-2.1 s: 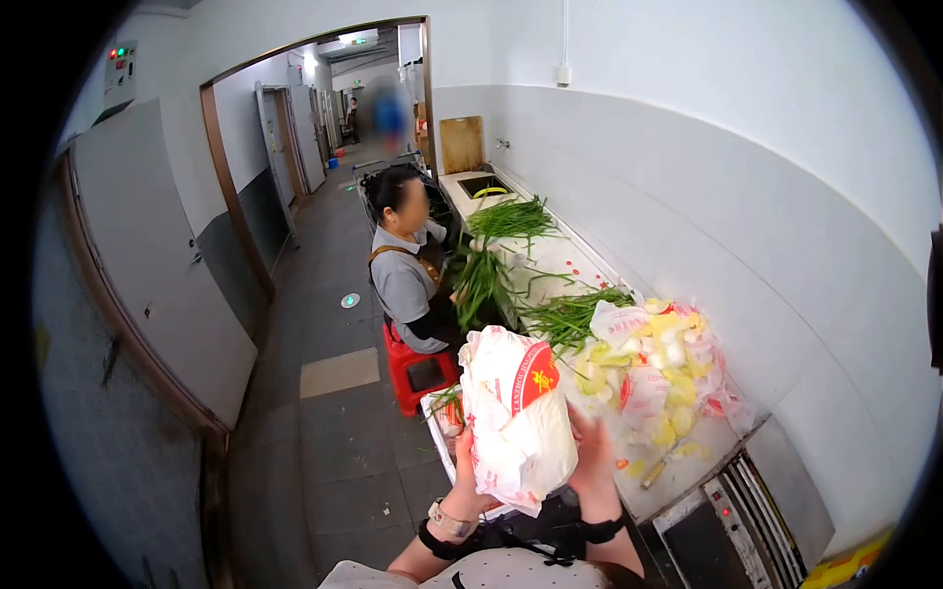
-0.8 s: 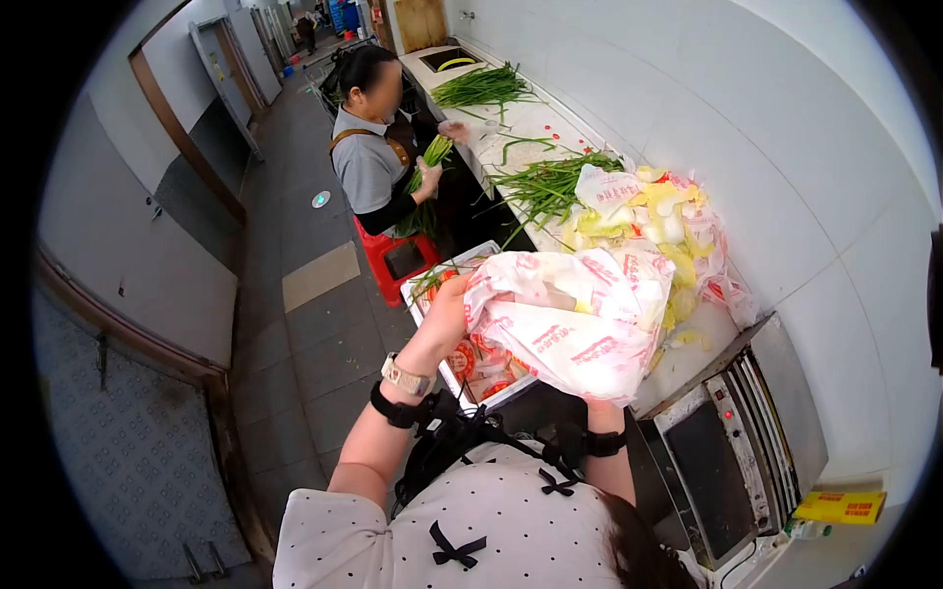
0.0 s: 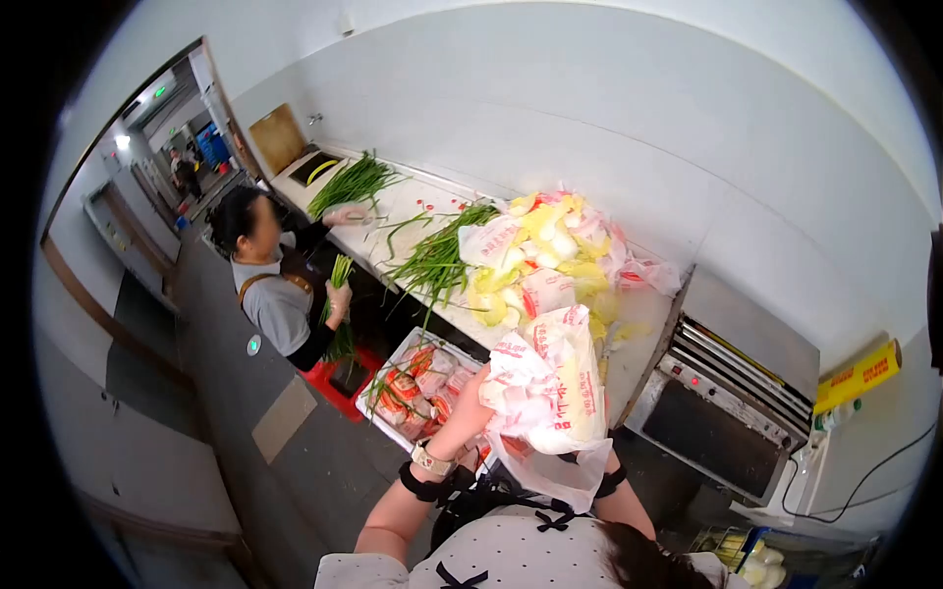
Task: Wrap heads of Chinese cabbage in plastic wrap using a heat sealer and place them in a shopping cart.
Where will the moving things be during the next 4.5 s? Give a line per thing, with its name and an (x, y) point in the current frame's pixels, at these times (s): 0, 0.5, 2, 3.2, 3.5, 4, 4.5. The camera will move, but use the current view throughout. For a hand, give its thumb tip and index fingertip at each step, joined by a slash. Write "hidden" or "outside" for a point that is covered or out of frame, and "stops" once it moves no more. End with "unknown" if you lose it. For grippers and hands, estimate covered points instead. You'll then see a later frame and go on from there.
head of Chinese cabbage: (567, 383) (605, 389) (669, 388) (644, 354) (667, 373) (733, 405) (704, 367)
white wrapper with red print: (542, 395) (601, 391) hidden hidden hidden (550, 229) (531, 222)
left hand: (517, 397)/(510, 358) (549, 380)/(552, 362) unknown
right hand: (601, 385)/(567, 374) (644, 389)/(618, 378) (698, 401)/(681, 377) (681, 361)/(654, 341) (705, 382)/(685, 354) (768, 430)/(760, 387) (748, 384)/(729, 348)

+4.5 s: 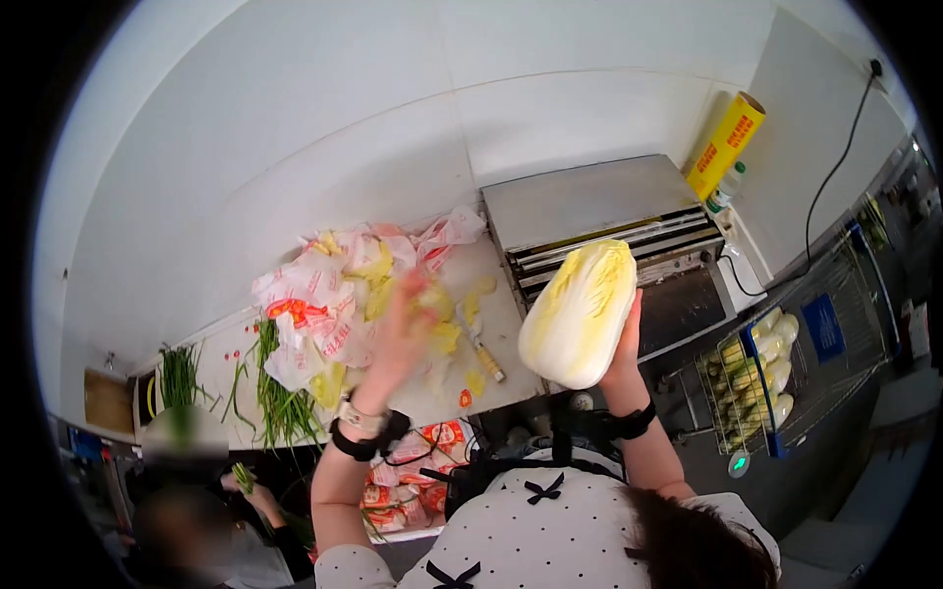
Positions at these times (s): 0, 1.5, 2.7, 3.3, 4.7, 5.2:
head of Chinese cabbage: (579, 314) (367, 402) (350, 391) (323, 445) (406, 403) (383, 397)
outer cabbage leaf: hidden hidden (451, 476) (472, 329) (437, 328) (437, 328)
left hand: (432, 316)/(417, 268) (350, 438)/(364, 387) (328, 417)/(345, 383) (299, 473)/(310, 433) (369, 441)/(400, 395) (355, 411)/(356, 389)
right hand: (641, 290)/(589, 269) (407, 415)/(402, 366) (474, 493)/(452, 490) (465, 334)/(477, 302) (440, 387)/(392, 425) (430, 399)/(415, 358)

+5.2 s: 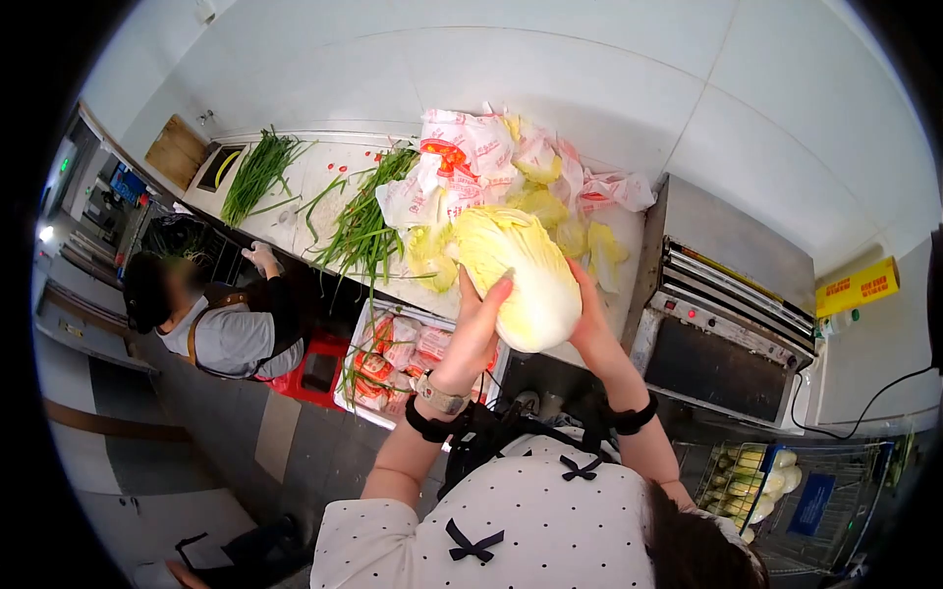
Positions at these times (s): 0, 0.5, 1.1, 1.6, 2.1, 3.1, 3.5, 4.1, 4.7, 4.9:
head of Chinese cabbage: (517, 277) (554, 264) (528, 281) (514, 284) (510, 283) (512, 274) (493, 272) (508, 271) (526, 272) (534, 267)
left hand: (485, 271)/(488, 255) (501, 289)/(486, 260) (493, 327)/(518, 280) (460, 309)/(497, 262) (434, 281)/(496, 250) (473, 267)/(531, 264) (432, 271)/(489, 241) (457, 270)/(495, 258) (485, 271)/(518, 265) (496, 299)/(515, 274)
right hand: (568, 306)/(568, 264) (630, 287)/(560, 270) (590, 345)/(581, 269) (532, 386)/(586, 278) (547, 372)/(577, 288) (550, 335)/(571, 279) (543, 300)/(563, 244) (547, 262)/(558, 253) (554, 264)/(564, 238) (577, 244)/(574, 223)

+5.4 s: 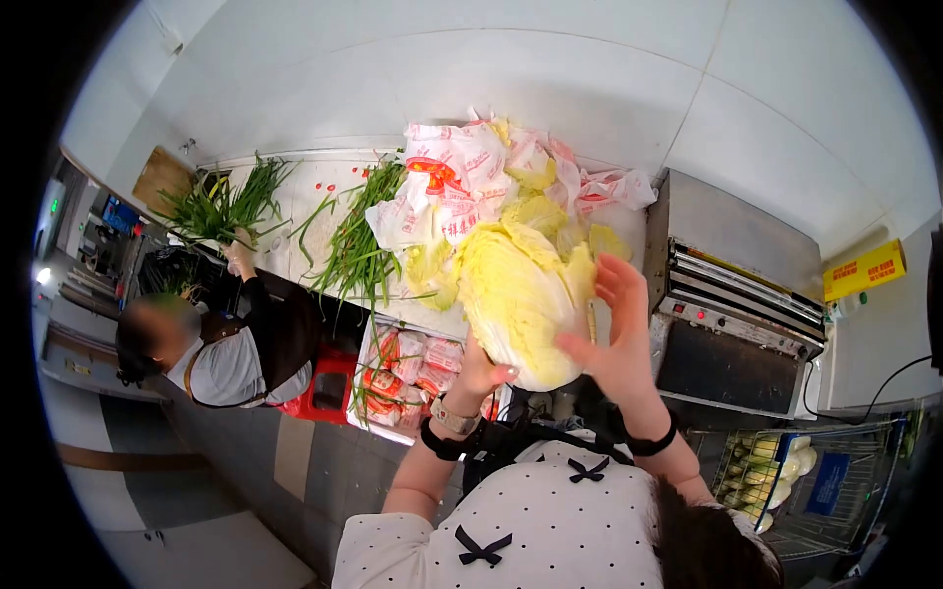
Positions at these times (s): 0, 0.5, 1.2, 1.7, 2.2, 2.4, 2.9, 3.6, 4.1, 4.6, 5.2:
head of Chinese cabbage: (523, 303) (488, 301) (450, 332) (434, 368) (481, 359) (477, 372) (500, 437) (470, 390) (482, 372) (506, 343) (513, 340)
left hand: (515, 369)/(508, 298) (522, 378)/(485, 295) (505, 382)/(439, 307) (499, 408)/(400, 333) (522, 409)/(423, 327) (538, 428)/(490, 327) (499, 403)/(482, 333) (476, 387)/(467, 319) (476, 390)/(483, 320) (472, 371)/(500, 347) (484, 358)/(505, 344)
right hand: (555, 335)/(606, 257) (542, 345)/(548, 291) (446, 367)/(430, 312) (487, 389)/(441, 363) (566, 355)/(541, 311) (541, 392)/(514, 363) (566, 480)/(577, 450) (516, 442)/(542, 313) (525, 404)/(555, 339) (531, 348)/(537, 325) (536, 358)/(547, 332)

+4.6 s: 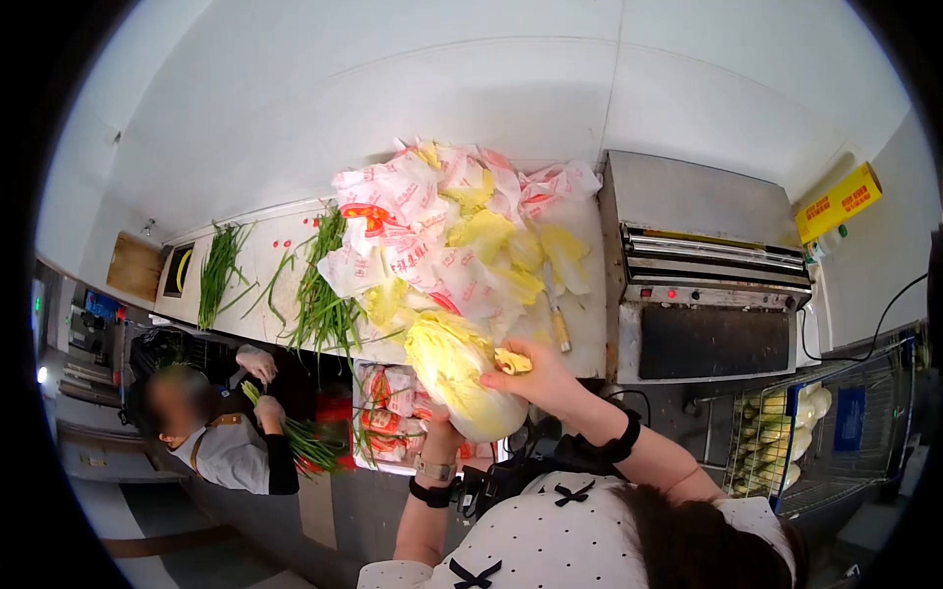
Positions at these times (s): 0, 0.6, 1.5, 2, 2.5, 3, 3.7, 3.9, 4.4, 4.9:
head of Chinese cabbage: (464, 374) (473, 368) (490, 354) (474, 354) (395, 315) (360, 334) (373, 378) (395, 374) (401, 367) (407, 353)
outer cabbage leaf: hidden hidden (518, 348) (492, 400) (539, 392) (434, 178) (461, 201) (473, 218) stops
left hand: (439, 407)/(465, 375) (450, 391)/(473, 370) (477, 373)/(476, 353) (436, 368)/(474, 358) (361, 331)/(396, 296) (357, 351)/(392, 311) (357, 393)/(394, 353) (349, 390)/(385, 353) (348, 396)/(390, 352) (372, 374)/(384, 345)
right hand: (482, 379)/(488, 352) (492, 385)/(503, 355) (504, 368)/(507, 343) (493, 412)/(493, 384) (524, 421)/(525, 400) (457, 156)/(458, 157) (470, 236)/(465, 231) (457, 265)/(447, 258) (430, 384)/(436, 308) (433, 386)/(442, 316)

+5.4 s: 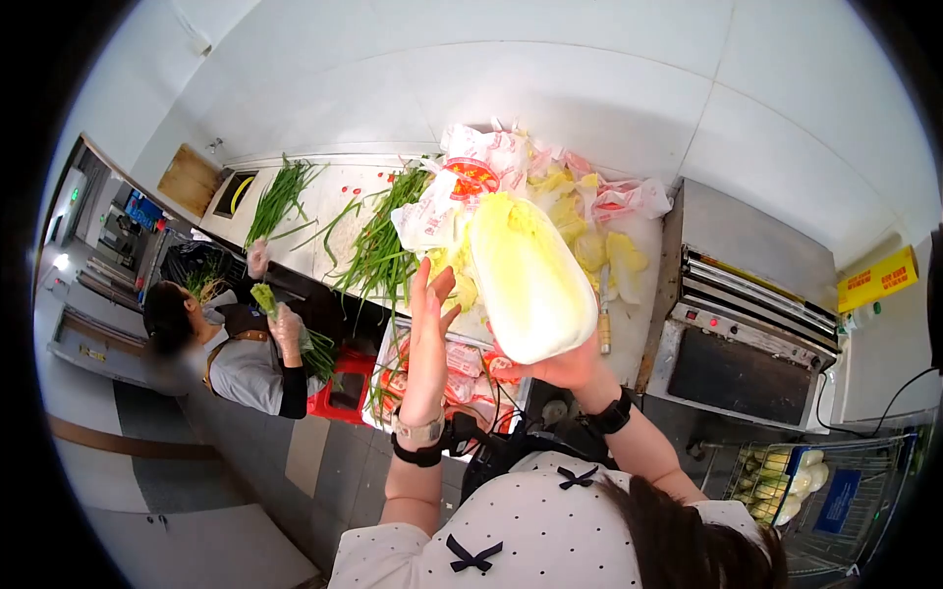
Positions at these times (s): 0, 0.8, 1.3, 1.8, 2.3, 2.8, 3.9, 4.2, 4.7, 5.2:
head of Chinese cabbage: (532, 278) (534, 283) (530, 305) (547, 338) (507, 340) (517, 331) (528, 307) stops
knife with wooden handle: (604, 318) (604, 318) hidden hidden hidden (603, 309) (550, 336) stops
left hand: (432, 294)/(422, 261) (448, 271)/(405, 232) (504, 314)/(497, 294) (524, 422)/(495, 288) (493, 382)/(502, 325) (519, 361)/(500, 305) (525, 330)/(522, 282) stops
right hand: (587, 282)/(516, 278) (587, 277)/(518, 277) (595, 282)/(498, 313) (613, 305)/(524, 394) (549, 332)/(479, 417) (599, 329)/(613, 303) (566, 349)/(576, 342) stops

